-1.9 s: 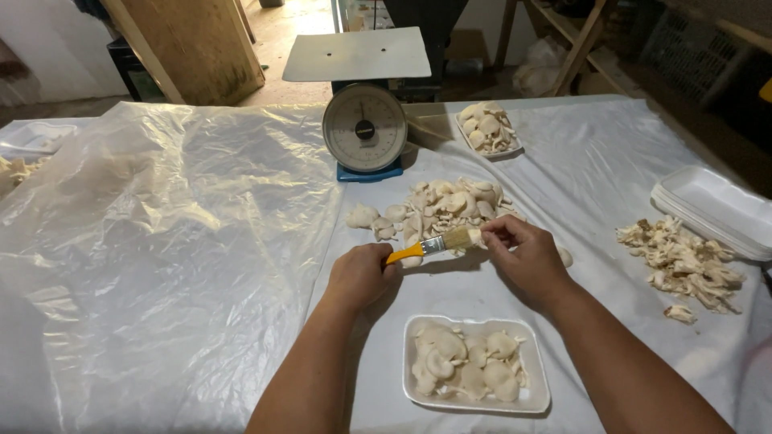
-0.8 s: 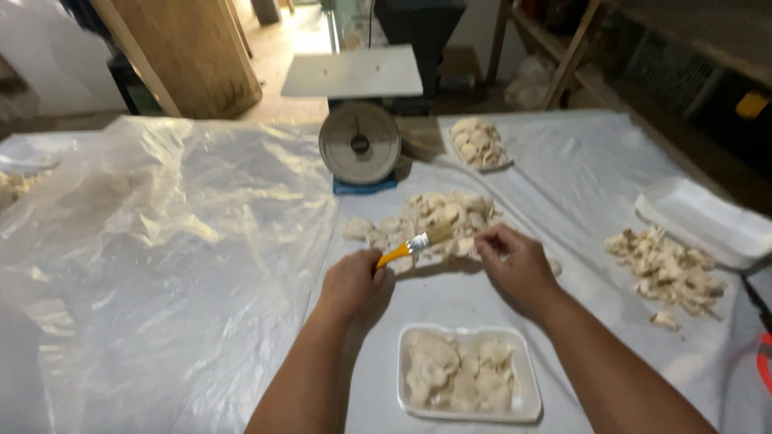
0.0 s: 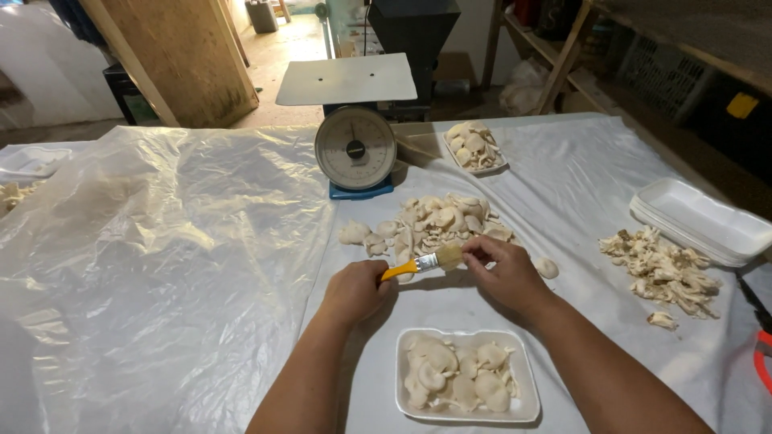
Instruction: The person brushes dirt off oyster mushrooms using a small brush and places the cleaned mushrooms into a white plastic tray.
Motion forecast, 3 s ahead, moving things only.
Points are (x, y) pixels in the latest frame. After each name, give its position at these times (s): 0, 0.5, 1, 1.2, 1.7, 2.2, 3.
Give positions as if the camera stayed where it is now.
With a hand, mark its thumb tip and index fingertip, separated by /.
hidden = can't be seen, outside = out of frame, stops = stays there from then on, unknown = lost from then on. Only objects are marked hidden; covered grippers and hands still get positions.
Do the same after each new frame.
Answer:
small brush with yellow handle: (421, 263) (420, 262) (418, 263) (411, 256) (397, 253) (406, 259) (388, 251)
pale oyster mushroom: (456, 258) (453, 258) (452, 258) (455, 253) (444, 287) (445, 405) (436, 415)
left hand: (387, 281)/(390, 282) (387, 279)/(388, 281) (387, 282)/(388, 282) (384, 279)/(384, 280) (365, 276)/(365, 279) (372, 280)/(371, 282) (360, 278)/(359, 280)
right hand: (462, 258)/(461, 251) (463, 256)/(460, 251) (461, 259)/(458, 252) (468, 251)/(466, 248) (462, 296)/(463, 283) (461, 393)/(462, 391) (487, 245)/(490, 239)

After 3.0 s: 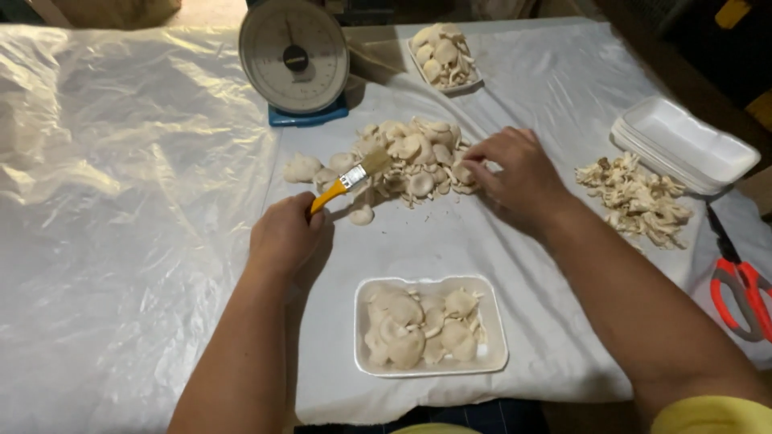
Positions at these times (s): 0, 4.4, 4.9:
small brush with yellow handle: (349, 181) (400, 179) (401, 175)
left hand: (317, 213)/(317, 214) (355, 215)/(352, 217) (365, 209)/(356, 214)

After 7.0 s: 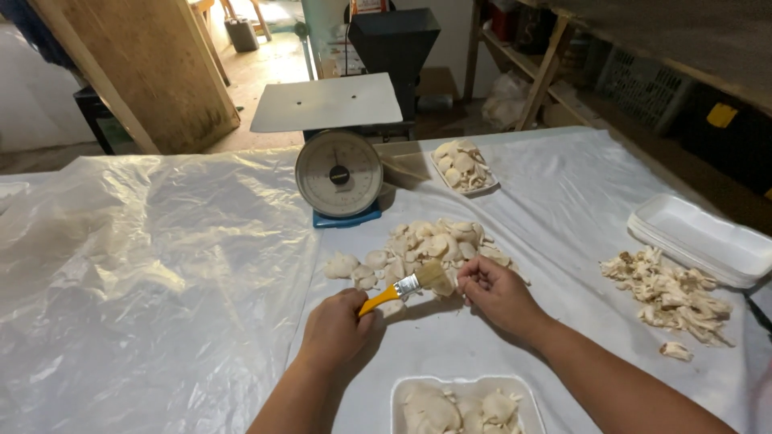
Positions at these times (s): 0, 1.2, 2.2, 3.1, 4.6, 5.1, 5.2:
small brush with yellow handle: (402, 288) (395, 284) (398, 288) (395, 281) (415, 296) (412, 291) (420, 293)
left hand: (368, 313)/(368, 321) (363, 311)/(367, 322) (365, 310)/(374, 318) (365, 305)/(370, 308) (376, 313)/(383, 318) (380, 309)/(379, 316) (388, 312)/(386, 318)
right hand: (459, 282)/(460, 284) (465, 278)/(456, 277) (459, 279)/(447, 276) (466, 270)/(454, 270) (457, 276)/(446, 272) stops

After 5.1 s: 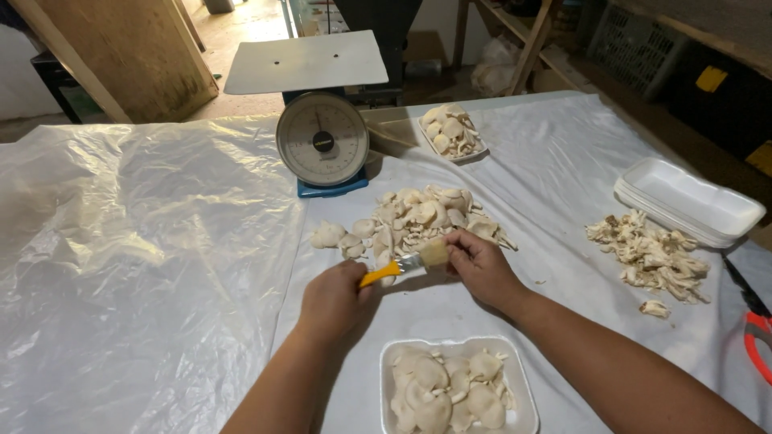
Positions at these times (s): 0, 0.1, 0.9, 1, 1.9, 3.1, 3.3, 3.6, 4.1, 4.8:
small brush with yellow handle: (403, 264) (410, 266) (404, 264) (414, 278) (388, 262) (400, 271) (381, 263) (400, 273) (392, 267) (398, 271)
small round oyster mushroom: (439, 250) (443, 253) (433, 246) (429, 249) (433, 244) (435, 259) (428, 253) (433, 261) stops
left hand: (371, 284)/(369, 291) (378, 286)/(376, 292) (374, 285)/(370, 291) (380, 290)/(377, 297) (354, 281)/(357, 290) (365, 287)/(361, 294) (346, 283)/(350, 291) (363, 288)/(364, 297) (356, 285)/(357, 295) (363, 286)/(360, 293)

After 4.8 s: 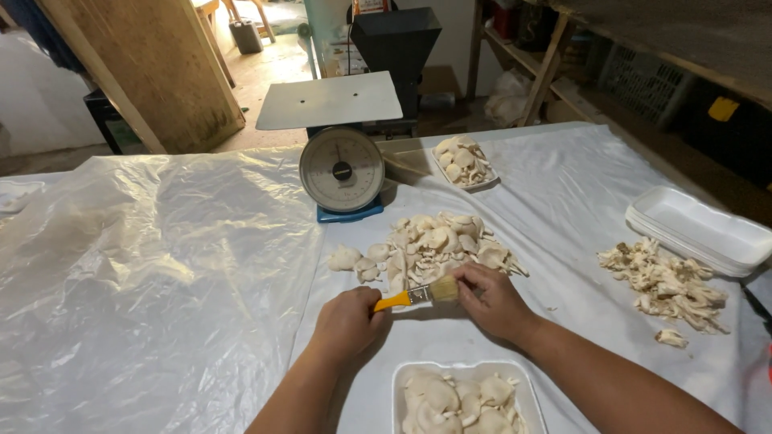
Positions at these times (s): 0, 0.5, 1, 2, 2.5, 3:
small brush with yellow handle: (415, 295) (408, 291) (396, 280) (402, 281) (414, 293) (415, 293)
left hand: (382, 309)/(379, 317) (375, 308)/(379, 314) (366, 303)/(372, 307) (371, 301)/(375, 308) (379, 305)/(380, 314) (379, 306)/(381, 315)
right hand: (458, 285)/(446, 280) (457, 281)/(447, 281) (460, 276)/(449, 275) (466, 272)/(455, 269) (460, 276)/(450, 271) (456, 282)/(446, 276)

